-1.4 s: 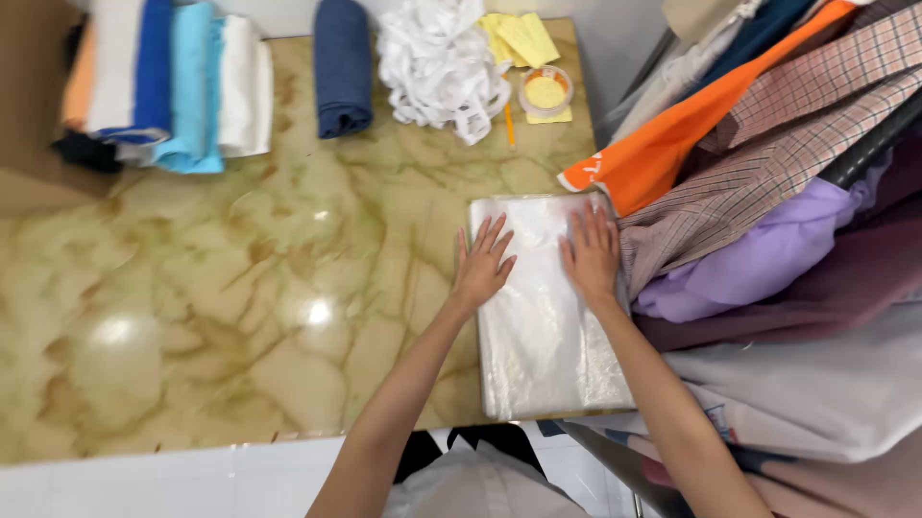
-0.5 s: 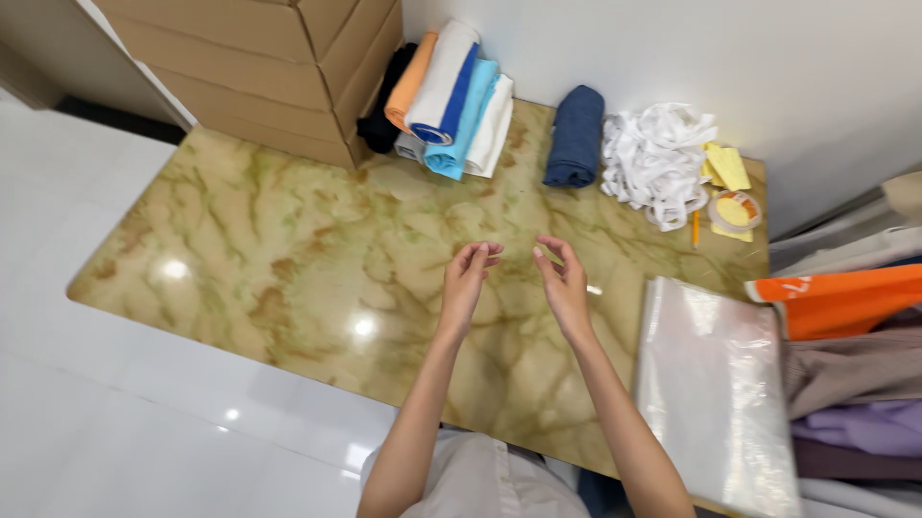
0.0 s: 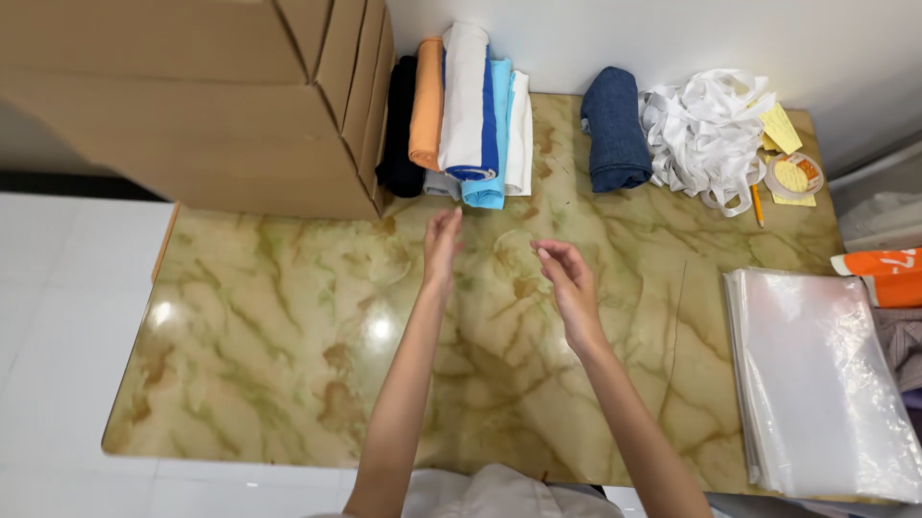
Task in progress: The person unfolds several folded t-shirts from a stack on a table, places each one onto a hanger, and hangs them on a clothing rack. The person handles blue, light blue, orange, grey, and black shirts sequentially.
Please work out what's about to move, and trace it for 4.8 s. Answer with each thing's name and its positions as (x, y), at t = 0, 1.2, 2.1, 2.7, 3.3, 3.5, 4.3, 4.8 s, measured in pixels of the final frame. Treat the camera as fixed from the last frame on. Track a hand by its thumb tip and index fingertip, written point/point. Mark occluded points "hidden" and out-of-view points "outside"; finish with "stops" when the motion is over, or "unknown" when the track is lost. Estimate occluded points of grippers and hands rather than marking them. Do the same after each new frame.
blue and white striped t-shirt: (468, 101) (658, 258) outside outside (828, 503) outside (750, 500) (731, 500)
left hand: (460, 209)/(448, 212) (670, 351)/(627, 318) outside/(835, 496) outside/(832, 510) outside/(823, 450) outside/(892, 509) (761, 469)/(694, 403) (749, 484)/(680, 419)
right hand: (543, 252)/(539, 243) (722, 297)/(662, 278) outside/(885, 517) outside outside/(900, 507) outside/(868, 483) outside/(834, 496) outside/(816, 485)

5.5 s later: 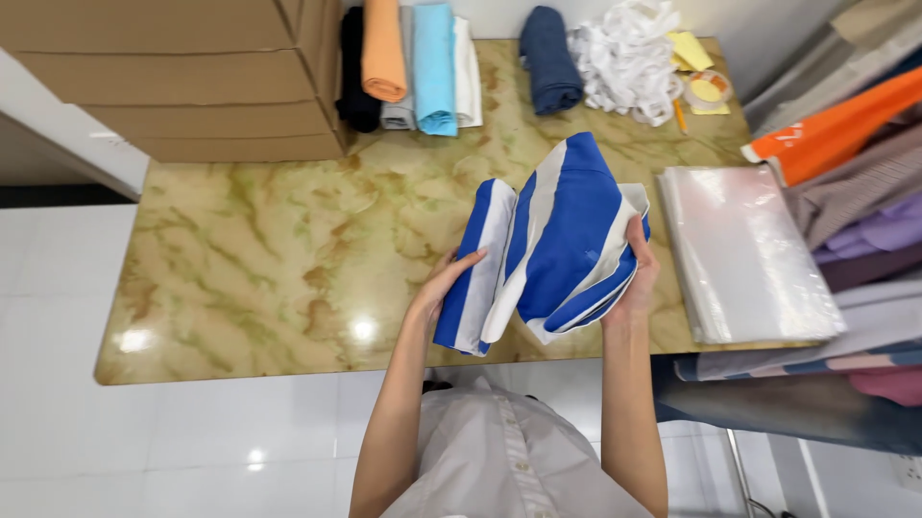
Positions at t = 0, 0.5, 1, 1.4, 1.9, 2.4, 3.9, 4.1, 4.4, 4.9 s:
blue and white striped t-shirt: (545, 248) (459, 258) (440, 270) (398, 264) (386, 264) (428, 259) outside outside outside outside
left hand: (494, 247)/(467, 246) (415, 257)/(377, 233) (375, 272)/(369, 236) (367, 260)/(348, 239) (316, 261)/(299, 240) (456, 240)/(466, 233) outside outside outside outside
right hand: (637, 216)/(602, 207) (539, 222)/(525, 210) (520, 232)/(515, 227) (461, 244)/(493, 231) (456, 232)/(491, 217) (446, 250)/(505, 195) outside outside outside outside

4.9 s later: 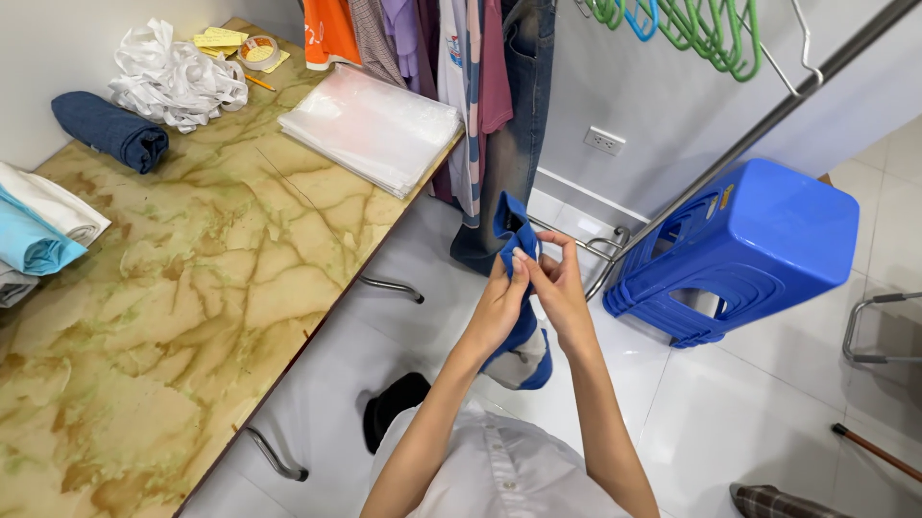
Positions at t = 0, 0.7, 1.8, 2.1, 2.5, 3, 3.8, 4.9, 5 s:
blue and white striped t-shirt: (516, 295) (477, 177) (486, 88) (486, 82) (494, 79) (491, 93) (510, 101) (515, 111) (519, 109)
left hand: (522, 254)/(536, 244) (377, 103)/(399, 130) (375, 15)/(393, 52) (378, 11)/(398, 44) (386, 18)/(404, 53) (385, 7)/(405, 45) (447, 26)/(460, 65) (432, 49)/(447, 85) (432, 42)/(448, 81)
right hand: (517, 253)/(534, 236) (579, 128)/(577, 132) (573, 3)/outside outside outside (566, 1)/outside (538, 23)/outside outside outside

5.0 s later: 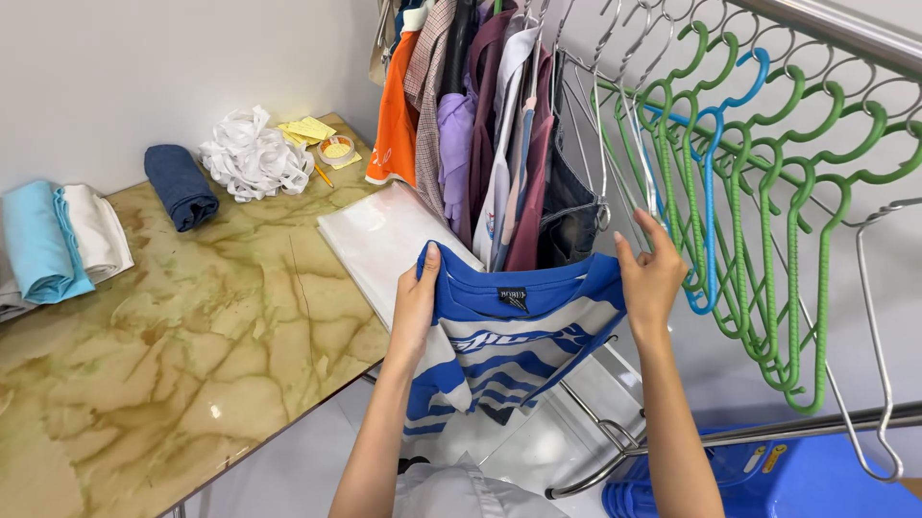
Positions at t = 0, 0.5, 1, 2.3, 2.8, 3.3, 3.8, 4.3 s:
blue and white striped t-shirt: (511, 334) (510, 340) (500, 346) (529, 404) (559, 441) (521, 399) (460, 420) (423, 406)
silver wire hanger: (640, 129) (640, 129) (621, 128) (677, 183) (669, 237) (514, 195) (544, 285) (616, 284)
left hand: (437, 244)/(442, 284) (446, 248)/(449, 289) (429, 250)/(434, 290) (541, 271)/(551, 283) (617, 284)/(625, 284) (539, 282)/(534, 303) (479, 342)/(469, 345) (443, 311)/(448, 325)
right hand: (622, 239)/(638, 212) (606, 243)/(620, 231) (639, 215)/(614, 251) (671, 367)/(624, 394) (712, 402)/(655, 440) (560, 345)/(560, 381) (594, 292)/(543, 297) (611, 297)/(601, 344)

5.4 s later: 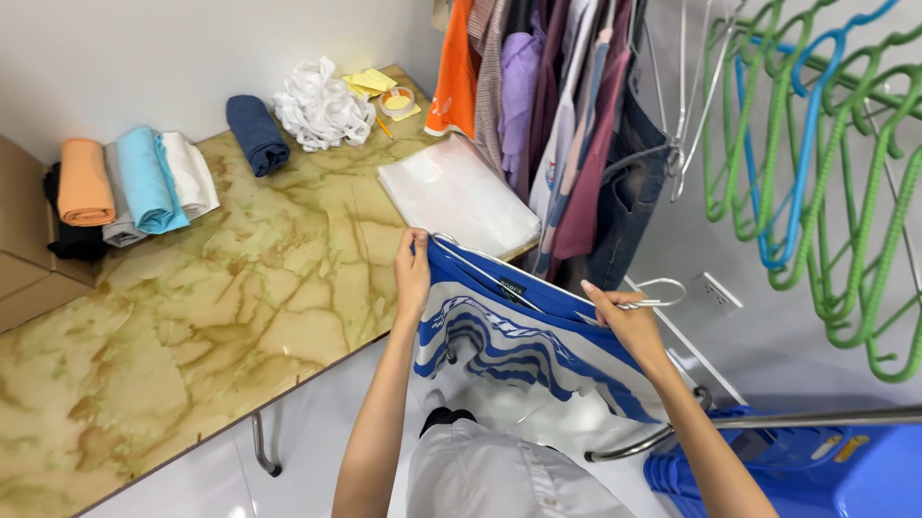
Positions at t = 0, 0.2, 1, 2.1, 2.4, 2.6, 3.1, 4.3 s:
blue and white striped t-shirt: (521, 334) (517, 334) (537, 347) (526, 332) (499, 328) (507, 331) (574, 352) (691, 393)
silver wire hanger: (555, 302) (552, 299) (560, 287) (549, 285) (516, 280) (518, 280) (588, 300) (670, 269)
left hand: (421, 228)/(430, 237) (422, 224)/(440, 234) (416, 242)/(440, 236) (489, 293)/(469, 288) (450, 281)/(427, 284) (440, 279)/(418, 284) (508, 281)/(489, 282) (658, 179)/(647, 155)
right hand: (585, 284)/(598, 325) (585, 282)/(587, 306) (576, 266)/(575, 284) (559, 282)/(559, 262) (640, 320)/(641, 314) (676, 341)/(684, 338) (686, 361)/(700, 371) (719, 330)/(717, 321)

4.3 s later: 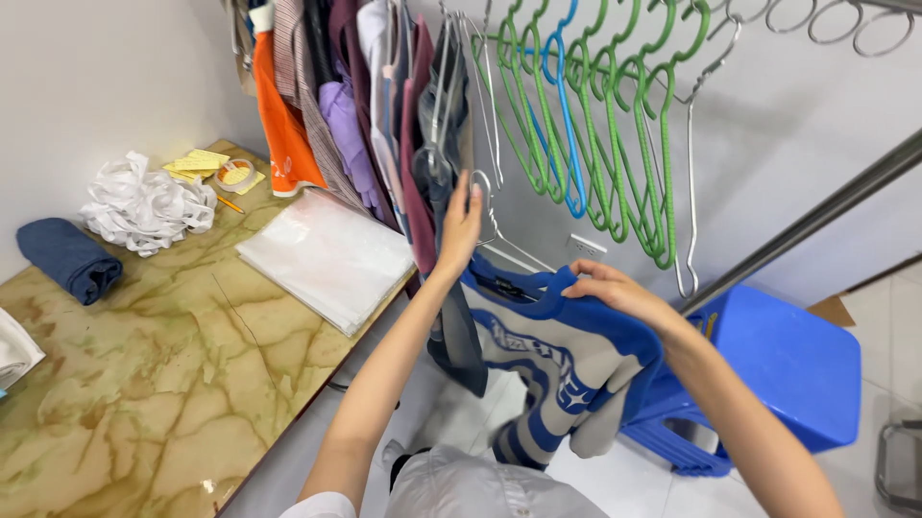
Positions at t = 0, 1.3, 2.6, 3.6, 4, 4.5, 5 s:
blue and white striped t-shirt: (555, 353) (443, 213) (466, 202) (352, 249) hidden hidden hidden
silver wire hanger: (511, 256) (466, 36) (462, 66) hidden hidden hidden hidden
left hand: (478, 185)/(466, 168) (439, 151)/(447, 162) (461, 205)/(454, 183) (37, 348)/(62, 333) outside outside outside
right hand: (565, 290)/(562, 283) (464, 111)/(472, 105) (462, 206)/(467, 175) (190, 245)/(183, 241) outside outside outside

